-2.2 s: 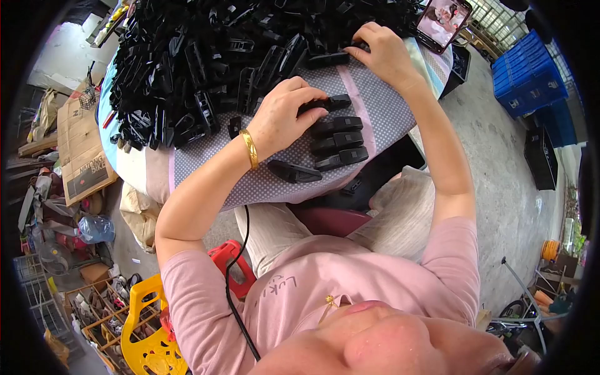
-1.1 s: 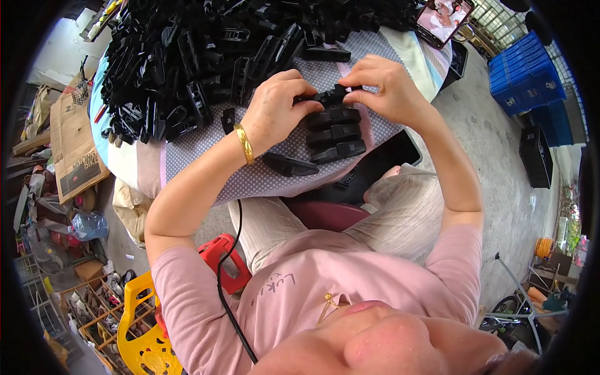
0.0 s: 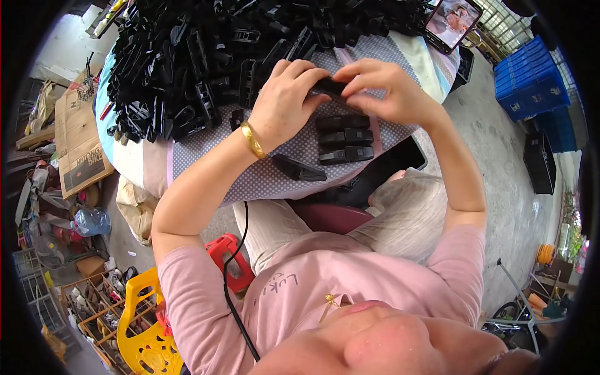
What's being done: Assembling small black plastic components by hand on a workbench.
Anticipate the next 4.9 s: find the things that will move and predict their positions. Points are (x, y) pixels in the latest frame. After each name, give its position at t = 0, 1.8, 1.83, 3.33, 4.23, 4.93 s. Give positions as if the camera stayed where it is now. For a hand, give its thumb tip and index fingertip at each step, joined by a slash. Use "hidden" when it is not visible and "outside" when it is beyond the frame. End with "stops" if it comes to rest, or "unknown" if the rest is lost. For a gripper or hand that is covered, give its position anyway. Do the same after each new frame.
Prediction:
black plastic housing: (345, 139) (345, 139) (345, 139) (348, 165) hidden hidden
black plastic housing: (342, 123) (342, 123) (342, 123) (344, 149) hidden hidden
black plastic housing: (330, 89) (337, 102) (337, 102) (344, 136) (347, 158) (347, 158)
black plastic housing: hidden hidden hidden (342, 76) (341, 114) (345, 117)
small black plastic clip: hidden hidden hidden (345, 115) (363, 102) (357, 112)
left hand: (320, 95)/(323, 74) (324, 110)/(324, 96) (324, 112)/(324, 98) (312, 95)/(329, 73) (326, 113)/(337, 96) (330, 128)/(326, 111)
right hand: (358, 98)/(344, 92) (351, 107)/(344, 91) (352, 108)/(344, 91) (350, 123)/(341, 106) (363, 113)/(363, 97) (360, 121)/(357, 104)

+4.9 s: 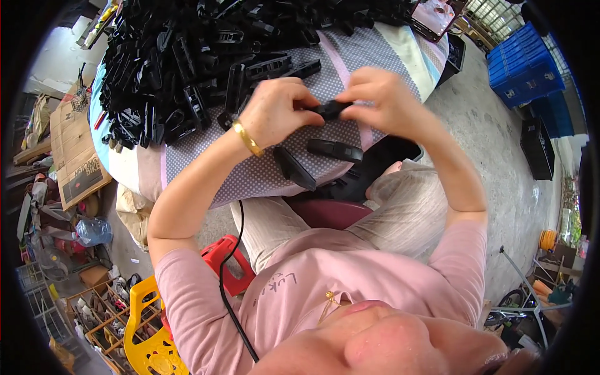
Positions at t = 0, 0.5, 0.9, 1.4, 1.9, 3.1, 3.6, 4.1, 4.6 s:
black plastic housing: (328, 110) (337, 137) stops
black plastic housing: (302, 71) (311, 71) (328, 86) (320, 92) (304, 101) (330, 122) stops
black plastic housing: hidden hidden hidden hidden hidden hidden (323, 96) (313, 87) (311, 94)
small black plastic clip: hidden hidden hidden (340, 52) (339, 118) hidden hidden hidden hidden
small black plastic clip: hidden hidden hidden hidden hidden hidden (326, 52) (342, 88) (338, 88)
left hand: (317, 122)/(312, 106) (301, 88)/(300, 67) (308, 100)/(312, 93) (303, 103)/(301, 89) (293, 99)/(303, 81) (311, 97)/(303, 75) (309, 103)/(314, 86) (299, 90)/(296, 80) (298, 105)/(294, 92)
right hand: (347, 114)/(343, 96) (352, 38)/(352, 22) (353, 38)/(342, 30) (340, 59)/(337, 44) (345, 125)/(335, 109) (329, 60)/(325, 47) (331, 52)/(330, 43) (345, 91)/(340, 81) (347, 96)/(339, 79)

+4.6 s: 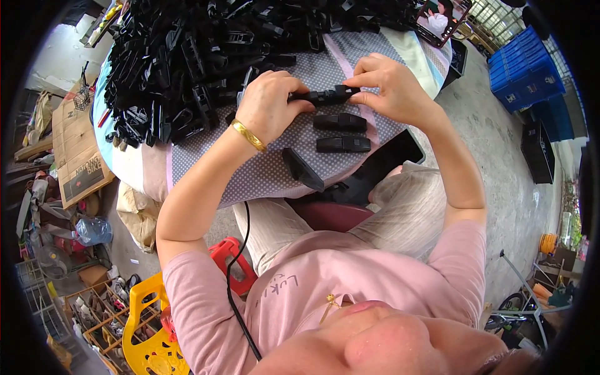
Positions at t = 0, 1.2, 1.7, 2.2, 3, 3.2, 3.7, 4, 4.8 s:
black plastic housing: (319, 97) (343, 131) stops
black plastic housing: hidden (272, 81) (317, 92) (322, 93) (341, 132) stops
black plastic housing: hidden hidden hidden hidden (324, 94) (312, 89) (302, 95) (317, 95) (322, 100)
small black plastic clip: hidden hidden hidden hidden (347, 42) (353, 51) (365, 59) (333, 90) hidden
left hand: (306, 107)/(303, 94) (270, 92)/(261, 73) (305, 101)/(306, 85) (307, 100)/(303, 91) (314, 102)/(320, 84) (304, 101)/(305, 79) (288, 93)/(298, 75) (308, 102)/(303, 89) (313, 110)/(306, 99)
right hand: (354, 99)/(347, 82) (358, 47)/(352, 35) (346, 86)/(338, 66) (333, 95)/(324, 81) (348, 47)/(345, 29) (361, 55)/(361, 42) (369, 69)/(370, 54) (342, 98)/(335, 81) (339, 104)/(330, 91)

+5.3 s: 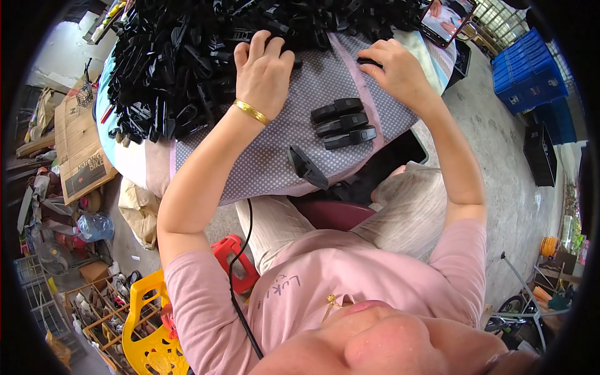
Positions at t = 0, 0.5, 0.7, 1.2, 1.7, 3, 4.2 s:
black plastic housing: hidden (321, 88) (328, 94) (321, 94) (330, 93) (345, 141) (345, 141)
black plastic housing: hidden hidden hidden hidden hidden (335, 84) (330, 105)
small black plastic clip: (367, 62) (358, 80) (368, 81) (346, 86) (347, 84) hidden hidden
left hand: (284, 63)/(283, 54) (315, 93)/(314, 72) (329, 102)/(317, 85) (309, 103)/(308, 88) (310, 104)/(307, 91) (316, 90)/(332, 67) (312, 113)/(316, 96)
right hand: (361, 68)/(359, 49) (364, 84)/(356, 67) (370, 87)/(366, 71) (352, 97)/(346, 80) (353, 94)/(346, 78) (359, 56)/(353, 45) (351, 107)/(345, 90)

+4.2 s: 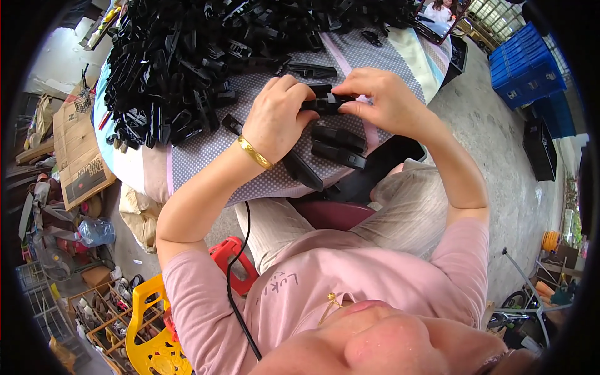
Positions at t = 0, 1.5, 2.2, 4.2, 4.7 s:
black plastic housing: (323, 105) (337, 130) stops
black plastic housing: (319, 90) (320, 102) (326, 109) (328, 118) (328, 118)
black plastic housing: (311, 70) (311, 70) (311, 70) (322, 97) (324, 98)
right hand: (345, 107)/(338, 90) (343, 106)/(334, 89) (342, 103)/(339, 93) (350, 95)/(349, 80) (338, 100)/(332, 88)

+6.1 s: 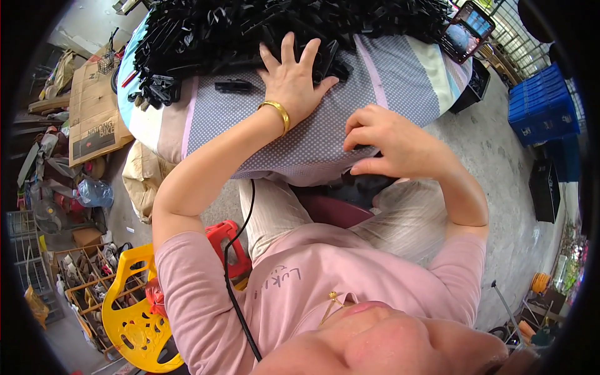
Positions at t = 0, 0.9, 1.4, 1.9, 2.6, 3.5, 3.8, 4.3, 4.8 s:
black plastic housing: hidden (344, 67) (359, 90) (360, 107) (361, 110) (367, 117) stops
small black plastic clip: hidden (358, 82) (390, 93) (388, 93) (372, 110) hidden hidden hidden hidden
small black plastic clip: hidden hidden hidden hidden hidden hidden (380, 80) (377, 93) hidden
left hand: (330, 82)/(318, 42) (325, 80)/(329, 64) (350, 103)/(354, 89) (348, 108)/(359, 95) (349, 119)/(346, 105) (347, 91)/(359, 82) (349, 102)/(352, 87) (338, 104)/(332, 91) (340, 104)/(338, 92)
right hand: (356, 165)/(351, 144) (363, 87)/(362, 80) (388, 99)/(388, 85) (389, 104)/(386, 89) (375, 118)/(372, 104) (361, 50)/(356, 33) (381, 81)/(375, 68) (381, 102)/(372, 83) (367, 106)/(359, 88)

